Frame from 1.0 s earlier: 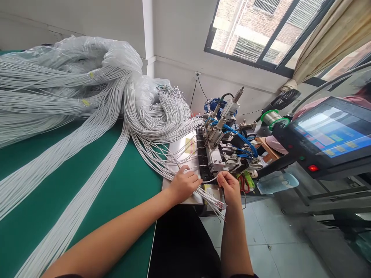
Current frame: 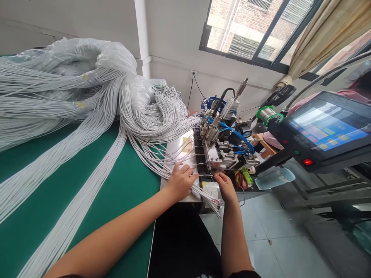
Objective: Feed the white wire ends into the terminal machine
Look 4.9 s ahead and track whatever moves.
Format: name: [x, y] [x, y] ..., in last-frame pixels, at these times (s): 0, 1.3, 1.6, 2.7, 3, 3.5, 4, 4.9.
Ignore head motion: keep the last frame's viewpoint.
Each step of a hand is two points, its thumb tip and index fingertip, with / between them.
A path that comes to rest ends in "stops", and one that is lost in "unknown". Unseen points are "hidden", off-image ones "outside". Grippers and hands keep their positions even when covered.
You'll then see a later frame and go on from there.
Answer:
white wire: hidden hidden hidden hidden hidden [211, 187] [210, 181] [208, 177]
right hand: [215, 175]/[217, 181] [222, 178]/[221, 180] [221, 177]/[220, 180] [215, 174]/[217, 179] [215, 174]/[217, 180] [224, 192]/[221, 195] [222, 183]/[221, 186] [216, 176]/[216, 180]

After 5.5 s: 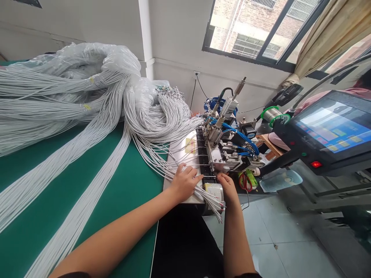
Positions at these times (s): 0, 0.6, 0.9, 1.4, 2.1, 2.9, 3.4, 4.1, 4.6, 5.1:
white wire: hidden hidden [209, 190] [210, 179] [210, 177] [207, 177] hidden hidden hidden hidden
white wire: hidden hidden hidden hidden hidden hidden [212, 197] [214, 180] [214, 181] [209, 177]
left hand: [191, 183]/[202, 176] [191, 183]/[200, 174] [191, 182]/[200, 174] [196, 178]/[202, 179] [192, 181]/[204, 177] [190, 183]/[201, 176] [190, 184]/[200, 174] [200, 183]/[206, 182] [198, 183]/[207, 182] [192, 182]/[202, 177]
right hand: [217, 176]/[219, 181] [223, 189]/[220, 191] [219, 191]/[218, 194] [221, 174]/[220, 177] [217, 176]/[220, 182] [227, 183]/[226, 188] [226, 202]/[226, 207] [224, 177]/[222, 178] [223, 176]/[222, 181] [218, 176]/[220, 182]

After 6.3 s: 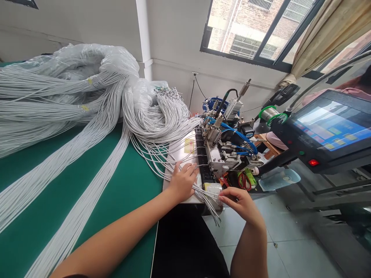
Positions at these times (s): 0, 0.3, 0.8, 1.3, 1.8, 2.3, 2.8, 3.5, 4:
white wire: [210, 195] [210, 185] [211, 180] [210, 177] [208, 175] [207, 176] hidden hidden hidden
white wire: hidden hidden hidden hidden hidden hidden [211, 196] [213, 183] [211, 181]
left hand: [195, 179]/[200, 171] [192, 181]/[202, 175] [193, 179]/[203, 178] [193, 181]/[204, 177] [191, 183]/[202, 176] [192, 182]/[200, 176] [195, 179]/[200, 170] [200, 181]/[202, 181] [197, 181]/[200, 184]
right hand: [220, 197]/[220, 199] [220, 185]/[219, 186] [222, 175]/[220, 178] [217, 176]/[218, 181] [217, 175]/[219, 181] [224, 179]/[224, 185] [221, 200]/[220, 200] [225, 183]/[224, 185] [224, 178]/[221, 175]

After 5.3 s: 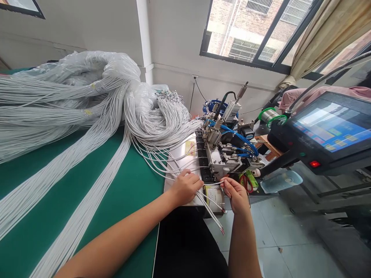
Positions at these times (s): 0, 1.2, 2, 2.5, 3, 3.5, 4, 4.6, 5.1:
white wire: [212, 184] [213, 181] [209, 178] [205, 174] hidden hidden hidden hidden hidden
white wire: hidden hidden hidden hidden [212, 193] [213, 185] [210, 179] [209, 178] [207, 178]
left hand: [196, 183]/[200, 185] [194, 184]/[205, 182] [191, 184]/[202, 178] [194, 182]/[200, 176] [196, 182]/[204, 180] [199, 184]/[205, 185] [192, 184]/[203, 180] [191, 185]/[202, 178] [192, 184]/[201, 178]
right hand: [225, 181]/[221, 180] [220, 181]/[219, 181] [217, 177]/[220, 182] [226, 181]/[225, 187] [224, 200]/[223, 205] [224, 179]/[222, 183] [218, 178]/[220, 183] [218, 177]/[220, 183] [227, 181]/[226, 186]

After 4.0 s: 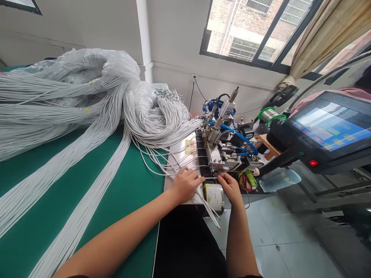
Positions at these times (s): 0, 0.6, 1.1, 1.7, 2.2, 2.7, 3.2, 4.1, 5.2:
white wire: hidden hidden hidden [208, 202] [217, 188] [214, 182] [211, 177] [210, 177] hidden
left hand: [192, 183]/[203, 179] [191, 184]/[202, 177] [192, 183]/[201, 177] [194, 180]/[204, 173] [206, 191]/[209, 187] [199, 182]/[205, 182] [194, 180]/[204, 177] [194, 182]/[203, 178] [198, 180]/[205, 175]
right hand: [218, 177]/[219, 182] [218, 176]/[220, 182] [227, 180]/[226, 185] [215, 211]/[217, 216] [229, 186]/[228, 186] [228, 179]/[223, 178] [218, 177]/[218, 181] [218, 176]/[221, 183] [206, 200]/[198, 198]

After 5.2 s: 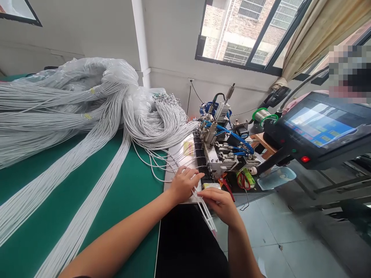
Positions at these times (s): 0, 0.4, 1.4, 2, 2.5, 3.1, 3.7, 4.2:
white wire: [204, 204] [208, 204] [215, 184] [211, 182] [210, 177] [207, 176] [202, 168] hidden
left hand: [196, 179]/[203, 175] [201, 185]/[207, 178] [204, 188]/[207, 184] [201, 182]/[196, 185] [196, 179]/[202, 178] [193, 180]/[200, 177] [194, 178]/[199, 173] [196, 179]/[202, 178]
right hand: [204, 198]/[196, 196] [208, 197]/[202, 192] [228, 185]/[227, 182] [225, 181]/[219, 178] [219, 178]/[218, 178] [215, 175]/[217, 180] [222, 178]/[222, 183] [203, 208]/[195, 202]

